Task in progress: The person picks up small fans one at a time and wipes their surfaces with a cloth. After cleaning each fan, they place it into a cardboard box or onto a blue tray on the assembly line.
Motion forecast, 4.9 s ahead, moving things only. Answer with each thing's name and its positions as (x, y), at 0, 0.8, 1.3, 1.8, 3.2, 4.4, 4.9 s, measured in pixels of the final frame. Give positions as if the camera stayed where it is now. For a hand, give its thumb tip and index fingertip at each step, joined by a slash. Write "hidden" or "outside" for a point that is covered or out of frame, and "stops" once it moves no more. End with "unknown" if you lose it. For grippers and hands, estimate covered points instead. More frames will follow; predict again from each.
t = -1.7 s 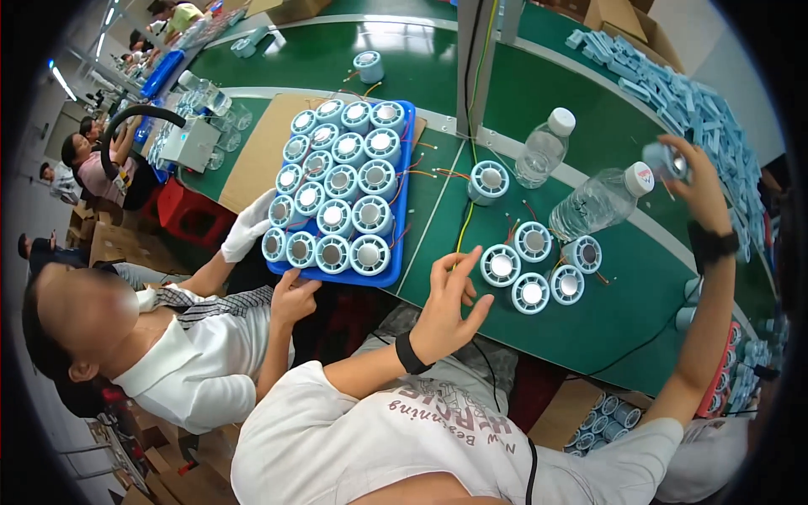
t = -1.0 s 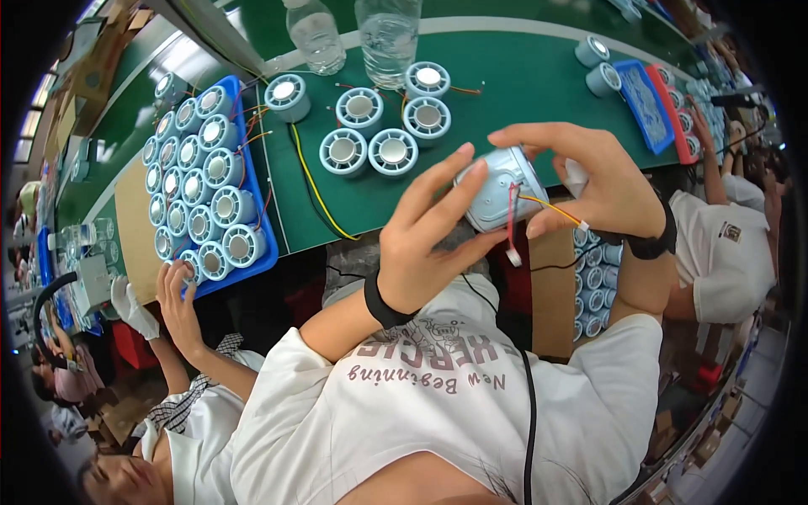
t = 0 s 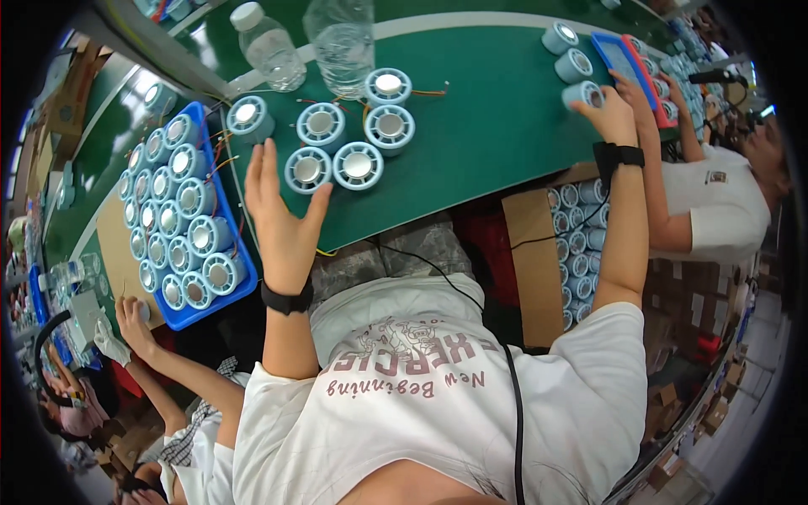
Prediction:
light blue fan head: (308, 169) (308, 237) (366, 272) (389, 258) (405, 260) (449, 141) (416, 144)
clear plastic cover: hidden (315, 241) (371, 280) (391, 261) (394, 264) (351, 227) (396, 250)
white wiping cloth: (530, 188) (504, 185) (396, 278) (393, 253) (450, 246) (473, 146) (424, 237)
left hand: (317, 184)/(267, 139) (258, 241)/(292, 166) (366, 269)/(370, 219) (382, 236)/(392, 236) (417, 281)/(403, 221) (378, 249)/(313, 206) (423, 277)/(373, 215)
right hand: (573, 103)/(599, 91) (501, 188)/(513, 159) (394, 284)/(389, 262) (394, 256)/(396, 247) (420, 285)/(417, 218) (452, 149)/(473, 113) (428, 232)/(429, 178)

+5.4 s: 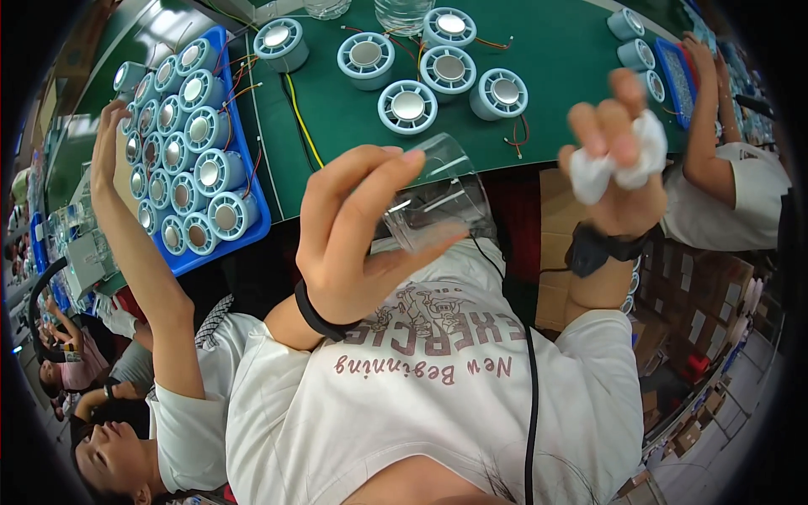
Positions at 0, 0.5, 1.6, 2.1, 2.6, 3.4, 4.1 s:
light blue fan head: (499, 95) (500, 97) (336, 102) (182, 81) (176, 93) stops
light blue fan head: hidden hidden hidden hidden hidden outside (585, 124)
clear plastic cover: (436, 193) (334, 137) (145, 194) (174, 215) (107, 212) hidden hidden
white wiping cloth: (616, 158) hidden hidden hidden (240, 17) (520, 8) (666, 87)
left hand: (448, 229)/(418, 159) (352, 153)/(308, 100) (175, 190)/(120, 202) (191, 208)/(142, 222) (124, 211)/(101, 233) (383, 177)/(380, 132) (566, 131)/(569, 104)
right hand: (618, 184)/(610, 126) (513, 113)/(521, 71) (359, 123)/(310, 70) (183, 103)/(183, 60) (196, 69)/(190, 29) outside (679, 81)/(619, 43)

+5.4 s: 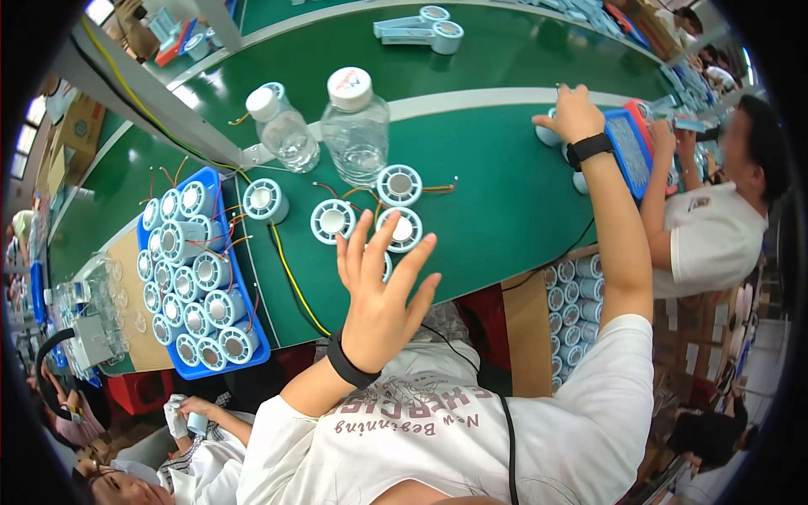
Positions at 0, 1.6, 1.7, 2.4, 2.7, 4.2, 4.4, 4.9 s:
light blue fan head: hidden (514, 292) (514, 296) (514, 308) (560, 172) (560, 156) stops
light blue fan head: (380, 266) (380, 266) (380, 266) (380, 266) (380, 266) (433, 325) (431, 328) (437, 318)
clear plastic cover: hidden hidden hidden hidden hidden (421, 350) (421, 352) (435, 332)
white wiping cloth: hidden (582, 270) (584, 275) (573, 282) hidden (469, 320) (473, 320) (500, 381)
left hand: (425, 277)/(430, 239) (482, 321)/(474, 268) (486, 331)/(473, 268) (475, 337)/(485, 296) (376, 277)/(362, 241) (417, 388)/(383, 295) (415, 383)/(387, 298) (432, 319)/(451, 293)
right hand: (535, 108)/(555, 90) (547, 323)/(520, 239) (552, 329)/(523, 246) (535, 328)/(505, 255) (551, 183)/(574, 161) (434, 356)/(428, 288) (439, 354)/(436, 289) (490, 391)/(510, 373)

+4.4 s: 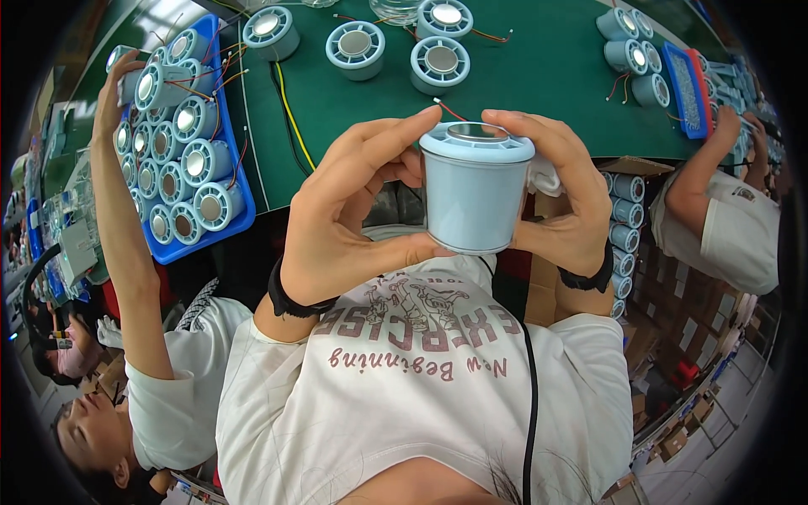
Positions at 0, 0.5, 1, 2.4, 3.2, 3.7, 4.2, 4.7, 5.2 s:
light blue fan head: (473, 187) (475, 188) (481, 202) (497, 221) (533, 186) (536, 168) (483, 158) (425, 167) (449, 210)
clear plastic cover: (472, 202) (476, 195) (482, 207) (485, 220) (464, 202) (362, 116) (356, 120) stops
white wiping cloth: (543, 175) (558, 274) (496, 205) (539, 252) (588, 199) (590, 205) (518, 217) (561, 215) (482, 266)
left hand: (450, 255)/(432, 113) (476, 175)/(498, 155) (493, 183)/(497, 192) (504, 247)/(511, 189) (453, 226)/(463, 105) (390, 147)/(350, 76) (460, 265)/(406, 111) (440, 271)/(400, 104) (466, 305)/(444, 148)
right hand: (483, 222)/(501, 117) (542, 287)/(574, 265) (492, 211)/(498, 204) (530, 237)/(527, 204) (527, 232)/(559, 156) (522, 231)/(566, 130) (433, 221)/(525, 154) (539, 209)/(611, 188) (513, 222)/(487, 204)

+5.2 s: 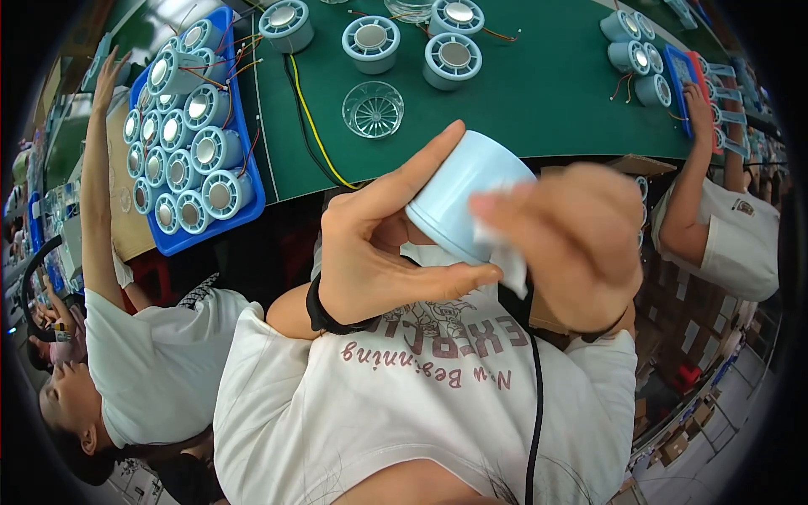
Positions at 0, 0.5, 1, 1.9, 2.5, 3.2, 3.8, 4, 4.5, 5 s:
light blue fan head: (467, 193) (472, 202) (487, 216) (468, 203) (444, 200) (280, 123) (304, 109) (310, 106) stops
clear plastic cover: (374, 109) (374, 109) (374, 109) (374, 109) (374, 109) (374, 109) (382, 102) (396, 105) (375, 178) (97, 222)
white wiping cloth: (502, 246) (512, 227) (490, 246) (532, 228) (549, 105) (527, 90) (531, 15) (408, 126) (397, 184) (519, 99)
left hand: (484, 288)/(465, 130) (489, 285)/(467, 136) (489, 295)/(480, 146) (474, 306)/(452, 130) (472, 286)/(433, 120) (302, 145)/(253, 79) (376, 141)/(366, 63) (420, 146)/(392, 65) (372, 174)/(366, 126) (118, 201)/(92, 224)
right hand: (530, 204)/(509, 182) (519, 215)/(503, 196) (498, 260)/(481, 255) (536, 250)/(529, 231) (560, 116)/(556, 83) (542, 57)/(517, 48) (544, 29)/outside (451, 128)/(442, 114) (418, 166)/(435, 99) (554, 63)/(529, 49)

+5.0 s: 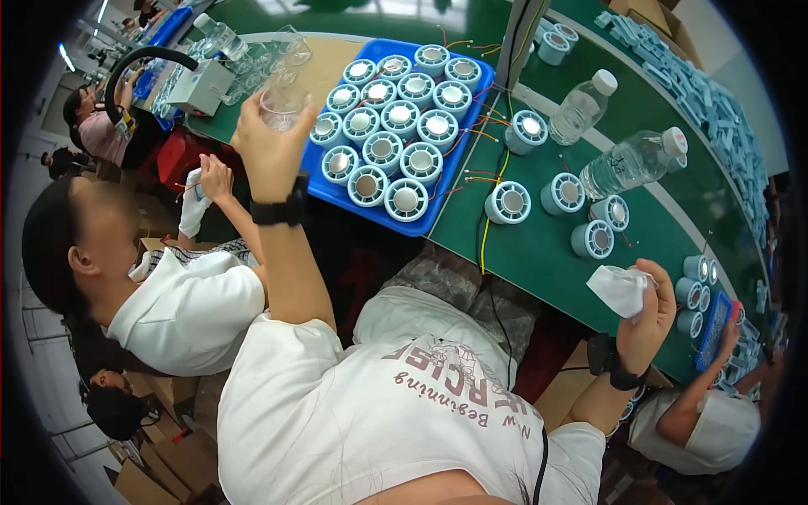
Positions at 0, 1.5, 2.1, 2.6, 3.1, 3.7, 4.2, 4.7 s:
light blue fan head: hidden (683, 186) (634, 335) (632, 349) (621, 363) (616, 399) hidden hidden
white wiping cloth: (619, 289) (695, 235) (661, 385) (661, 376) (647, 381) (592, 425) (648, 391) hidden
left hand: (313, 112)/(267, 98) (561, 307)/(590, 287) (597, 369)/(638, 295) (617, 346)/(630, 316) (622, 314)/(607, 365) (619, 279)/(632, 258) (604, 279)/(624, 263) (568, 288)/(596, 277)
right hand: (648, 280)/(641, 265) (683, 208)/(693, 178) (643, 364)/(668, 310) (625, 375)/(666, 314) (615, 395)/(645, 346) (606, 403)/(631, 400) (662, 368)/(675, 357) (636, 146)/(644, 115)

